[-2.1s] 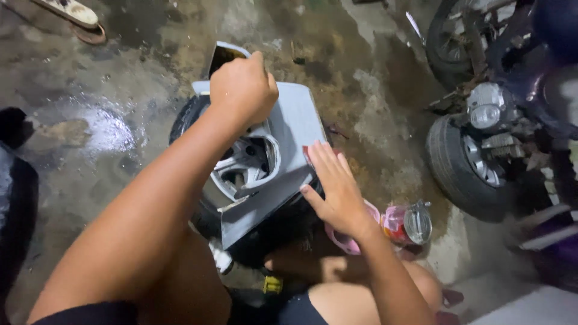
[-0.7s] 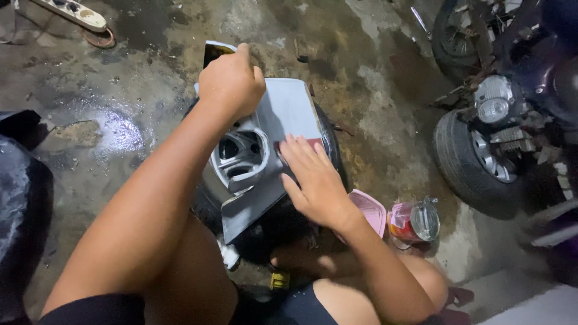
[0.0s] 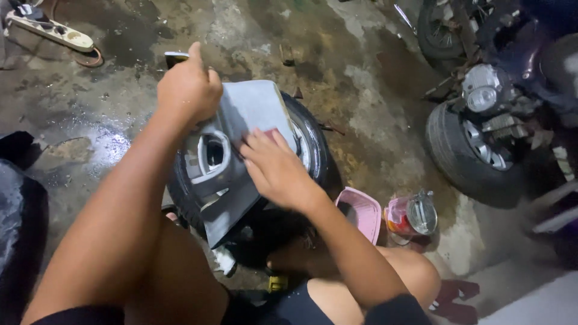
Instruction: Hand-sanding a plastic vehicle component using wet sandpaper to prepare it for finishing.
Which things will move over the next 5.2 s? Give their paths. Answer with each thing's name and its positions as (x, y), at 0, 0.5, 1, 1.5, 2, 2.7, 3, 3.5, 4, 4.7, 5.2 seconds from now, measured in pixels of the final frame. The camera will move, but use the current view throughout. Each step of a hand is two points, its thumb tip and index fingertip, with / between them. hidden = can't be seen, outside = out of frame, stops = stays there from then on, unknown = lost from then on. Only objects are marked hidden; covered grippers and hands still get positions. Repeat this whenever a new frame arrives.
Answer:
folded red-grey sandpaper: (262, 140) (256, 128) (251, 117) (251, 118) (260, 156) (259, 147) (258, 144) (254, 111) (249, 106) (245, 89) (253, 115)
left hand: (208, 72)/(191, 45) (212, 71)/(188, 31) (211, 70)/(190, 36) (209, 66)/(188, 34) (208, 65)/(186, 34) (211, 65)/(189, 32) (212, 67)/(191, 34) (213, 68)/(190, 34) (209, 65)/(190, 33) (212, 65)/(187, 30) (207, 64)/(185, 32)
right hand: (249, 164)/(242, 150) (221, 99)/(214, 79) (235, 137)/(223, 114) (239, 143)/(224, 116) (244, 184)/(238, 160) (218, 101)/(212, 74) (242, 170)/(231, 145) (247, 137)/(249, 132) (234, 127)/(219, 99) (227, 108)/(211, 77) (239, 140)/(222, 109)

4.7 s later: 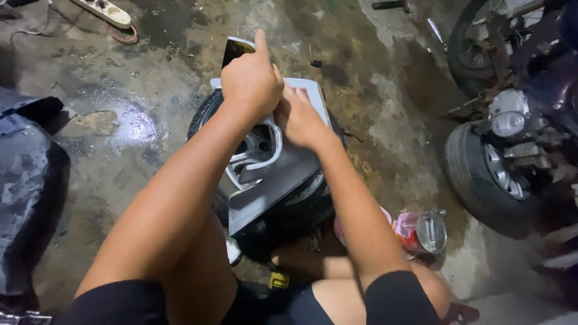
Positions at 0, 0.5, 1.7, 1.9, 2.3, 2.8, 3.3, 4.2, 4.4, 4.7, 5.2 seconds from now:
grey plastic vehicle fairing panel: (284, 147) (280, 143) (281, 143) (283, 141) (286, 141) (288, 146) (286, 146) (266, 139) (265, 138) (263, 134) (265, 132)
folded red-grey sandpaper: (296, 95) (301, 121) (305, 146) (307, 153) (313, 154) (319, 154) (321, 134) (324, 95) (326, 74) (316, 68) (312, 57)
left hand: (269, 67)/(253, 30) (265, 65)/(250, 32) (265, 67)/(251, 39) (270, 68)/(254, 38) (272, 69)/(254, 35) (273, 73)/(261, 50) (269, 73)/(257, 43) (238, 74)/(229, 38) (235, 72)/(226, 40) stops
right hand: (276, 110)/(267, 78) (282, 143)/(272, 111) (287, 162)/(282, 151) (290, 172)/(285, 150) (286, 91)/(280, 71) (307, 171)/(301, 148) (295, 99)/(292, 80) (340, 107)/(320, 84) (337, 70)/(321, 55) (326, 60)/(309, 47) (316, 70)/(308, 48)

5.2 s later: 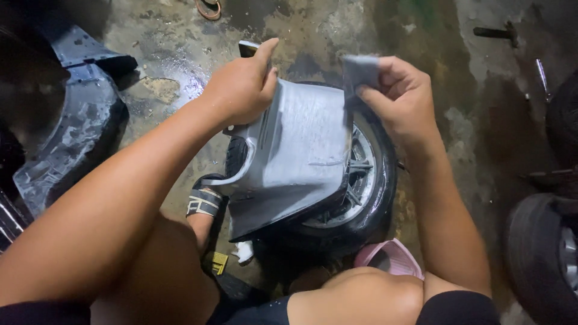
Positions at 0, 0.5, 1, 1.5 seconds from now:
folded red-grey sandpaper: (360, 79) (347, 116) (342, 111) (359, 152)
left hand: (271, 74)/(268, 39) (269, 76)/(267, 36) (265, 89)/(244, 34) (280, 95)/(295, 36)
right hand: (361, 95)/(358, 66) (360, 128)/(340, 118) (352, 137)/(330, 124) (367, 187)/(346, 174)

